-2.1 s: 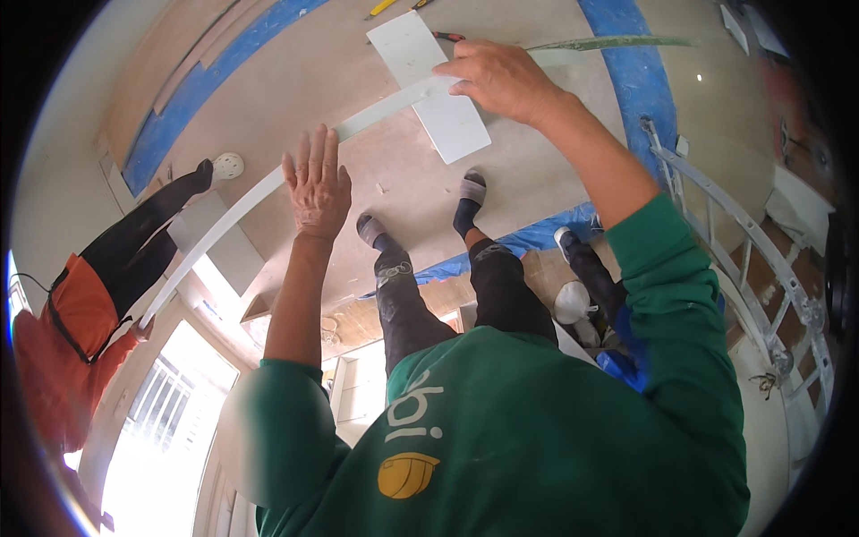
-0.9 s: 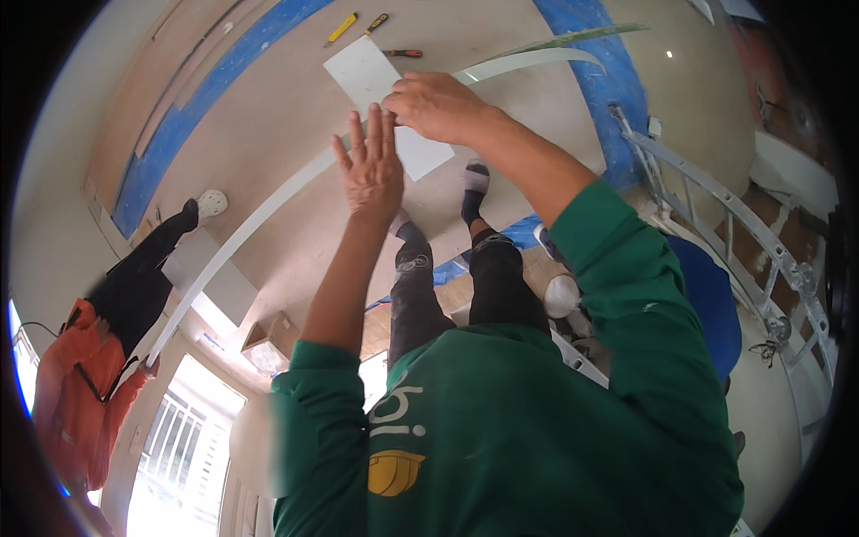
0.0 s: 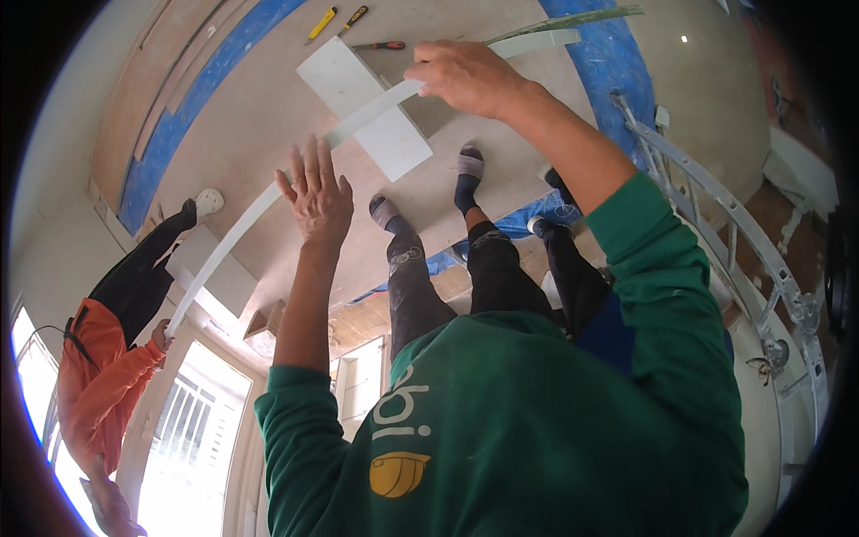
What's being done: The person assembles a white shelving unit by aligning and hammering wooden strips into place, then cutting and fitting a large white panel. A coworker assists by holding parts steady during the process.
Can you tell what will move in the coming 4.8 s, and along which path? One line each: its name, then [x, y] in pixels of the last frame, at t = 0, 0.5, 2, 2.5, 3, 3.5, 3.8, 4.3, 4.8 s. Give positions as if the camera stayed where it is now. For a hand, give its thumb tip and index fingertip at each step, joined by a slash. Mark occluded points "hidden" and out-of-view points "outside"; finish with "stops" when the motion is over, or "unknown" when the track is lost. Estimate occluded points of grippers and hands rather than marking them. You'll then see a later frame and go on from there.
white edge banding strip: [329, 140] [334, 139] [417, 83] [418, 83] [350, 133] [431, 84] [425, 85] [415, 83] [416, 85]
large white panel: [331, 142] [336, 142] [410, 90] [407, 91] [340, 140] [411, 88] [410, 92] stops
left hand: [342, 180]/[321, 142] [339, 180]/[321, 142] [403, 134]/[399, 88] [405, 137]/[394, 89] [399, 136]/[382, 98] [400, 138]/[401, 96] [405, 138]/[394, 93] stops
right hand: [428, 88]/[420, 78] [428, 90]/[425, 84] [529, 49]/[515, 36] [526, 43]/[524, 33] [395, 83]/[394, 77] [652, 42]/[650, 36] [536, 44]/[542, 36] [520, 42]/[522, 45] [519, 44]/[522, 44]

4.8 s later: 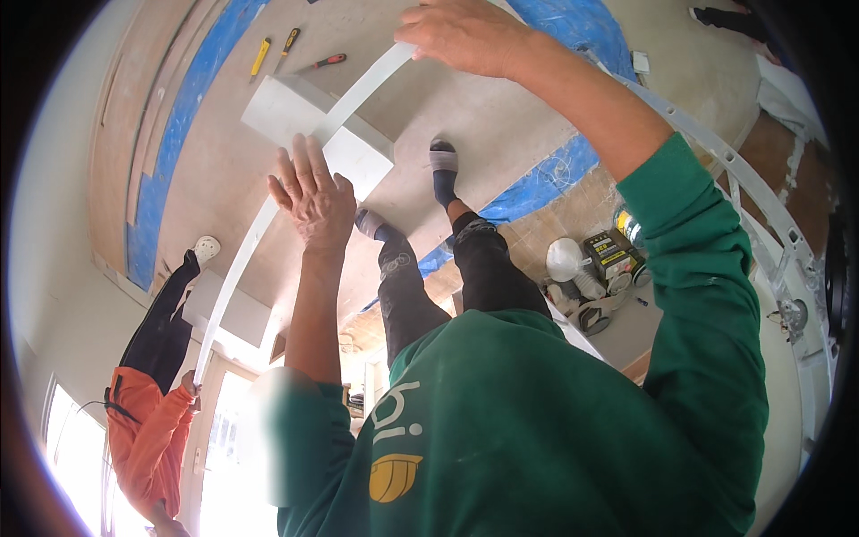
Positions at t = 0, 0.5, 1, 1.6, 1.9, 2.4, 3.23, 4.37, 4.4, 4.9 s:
white edge banding strip: [323, 133] [318, 135] [313, 144] [326, 128] [324, 132] [367, 84] [383, 67] [264, 123] [269, 119] [231, 151]
large white panel: [325, 136] [320, 138] [312, 148] [321, 136] [319, 140] [367, 91] [384, 76] [303, 121] [311, 127] [282, 158]
left hand: [336, 178]/[308, 138] [333, 179]/[304, 139] [389, 119]/[378, 62] [401, 108]/[386, 52] [395, 111]/[383, 54] [453, 51]/outside [475, 26]/outside [240, 249]/[216, 218] [239, 249]/[217, 217] [219, 244]/[199, 221]
right hand: [416, 50]/[421, 47] [414, 49]/[417, 46] [413, 54]/[414, 47] outside outside outside outside [455, 315]/[459, 312] [448, 336]/[450, 333] [433, 431]/[432, 429]

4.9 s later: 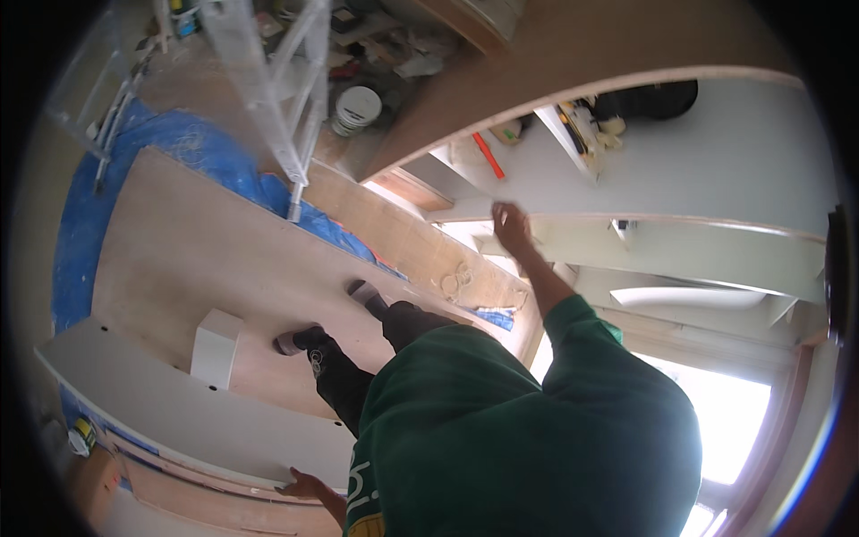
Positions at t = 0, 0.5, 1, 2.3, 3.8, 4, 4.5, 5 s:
white edge banding strip: [215, 469] [241, 483] [255, 492] [309, 484] [392, 465] [409, 468] [417, 470] [402, 473]
large white panel: [215, 430] [243, 437] [259, 443] [304, 459] [385, 470] [401, 473] [408, 475] [392, 477]
claw hammer with red handle: [486, 152] [486, 152] [480, 143] [514, 217] [371, 436] [407, 444] [398, 439] [385, 429]
left hand: [292, 470]/[274, 487] [319, 477]/[309, 493] [323, 480]/[311, 501] [379, 483]/[372, 499] [435, 470]/[431, 478] [441, 470]/[438, 478] [441, 469]/[436, 477] [424, 470]/[414, 481]
right hand: [496, 209]/[497, 208] [575, 125]/[572, 119] [499, 168]/[498, 163] [516, 274]/[524, 281] [397, 489]/[388, 492] [428, 489]/[422, 500] [422, 481]/[413, 496] [404, 473]/[393, 484]

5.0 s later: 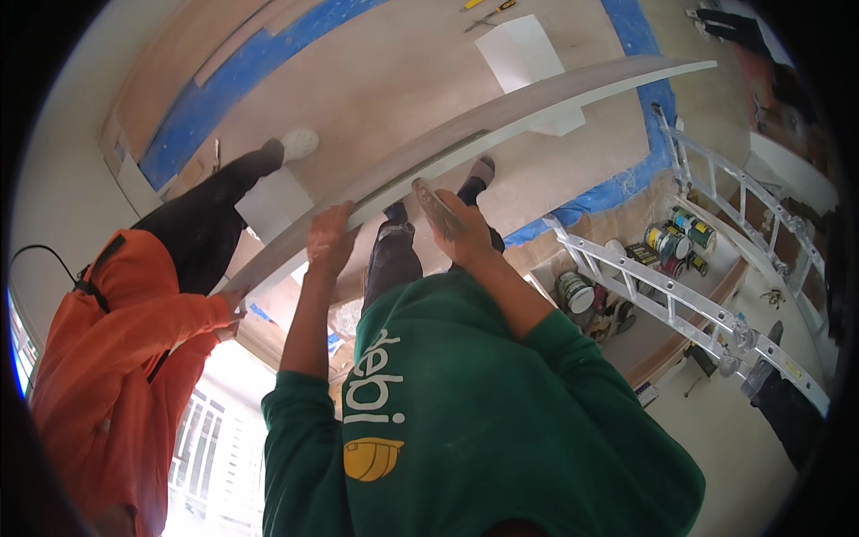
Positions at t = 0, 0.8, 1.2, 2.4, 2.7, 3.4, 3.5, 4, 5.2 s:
white edge banding strip: [383, 200] [421, 175] [432, 167] [414, 181] [401, 186] [382, 206] [376, 208] [378, 206] [565, 85]
large white panel: [383, 181] [420, 161] [433, 151] [411, 163] [399, 165] [371, 183] [365, 185] [371, 182] [574, 93]
claw hammer with red handle: [443, 217] [533, 155] [595, 134] [568, 125] [530, 143] [439, 207] [430, 213] [406, 249] [630, 219]
left hand: [358, 229]/[351, 204] [388, 206]/[381, 189] [383, 210]/[376, 193] [384, 214]/[375, 195] [378, 217]/[367, 201] [356, 230]/[342, 221] [352, 233]/[338, 224] [327, 247]/[299, 222] [562, 97]/[556, 80]
right hand: [432, 220]/[432, 199] [525, 150]/[528, 142] [582, 124]/[584, 115] [556, 119]/[556, 106] [516, 145]/[515, 127] [429, 215]/[424, 196] [418, 223]/[413, 206] [357, 254]/[353, 241] [627, 212]/[624, 211]

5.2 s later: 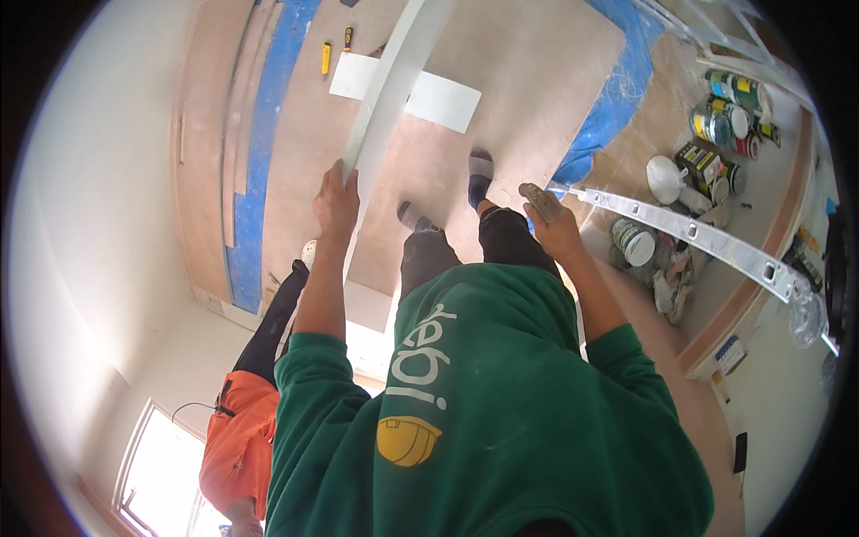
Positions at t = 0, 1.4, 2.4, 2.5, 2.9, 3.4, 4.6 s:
white edge banding strip: [352, 154] [372, 153] [382, 130] [383, 131] [378, 133] [376, 138] [341, 221]
large white panel: [370, 145] [359, 144] [377, 118] [378, 120] [372, 122] [365, 129] [330, 212]
claw hammer with red handle: [544, 207] [438, 101] outside outside outside outside [402, 117]
left hand: [355, 173]/[341, 162] [377, 158]/[362, 145] [377, 155]/[363, 145] [377, 156]/[363, 146] [377, 156]/[362, 150] [380, 152]/[363, 145] [374, 176]/[346, 163]
right hand: [527, 207]/[534, 199] [422, 105]/[420, 96] outside outside outside outside [395, 123]/[397, 114]

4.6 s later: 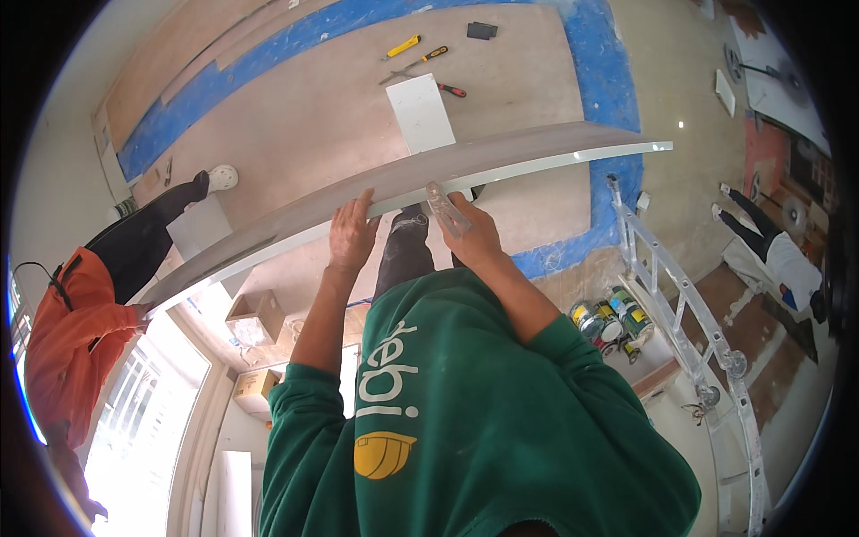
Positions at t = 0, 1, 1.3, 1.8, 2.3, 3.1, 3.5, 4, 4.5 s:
white edge banding strip: [322, 228] [395, 199] [413, 196] [492, 175] [495, 171] [501, 173] [497, 176] [498, 171] [466, 181]
large white panel: [319, 212] [396, 179] [411, 178] [489, 158] [494, 152] [499, 143] [496, 145] [498, 143] [466, 161]
claw hammer with red handle: [450, 215] [493, 203] [565, 183] [626, 171] [658, 176] [672, 180] [671, 182] [670, 189] [631, 179]
left hand: [378, 218]/[371, 191] [393, 207]/[392, 189] [465, 186]/[466, 166] [541, 171]/[544, 152] [541, 169]/[544, 150] [546, 173]/[545, 154] [542, 176]/[541, 158] [545, 174]/[544, 154] [516, 174]/[519, 151]
right hand: [441, 214]/[447, 208] [472, 200]/[477, 186] [557, 177]/[561, 167] [621, 163]/[622, 156] [649, 156]/[651, 148] [664, 163]/[663, 160] [665, 159]/[661, 160] [667, 164]/[662, 165] [624, 171]/[629, 167]

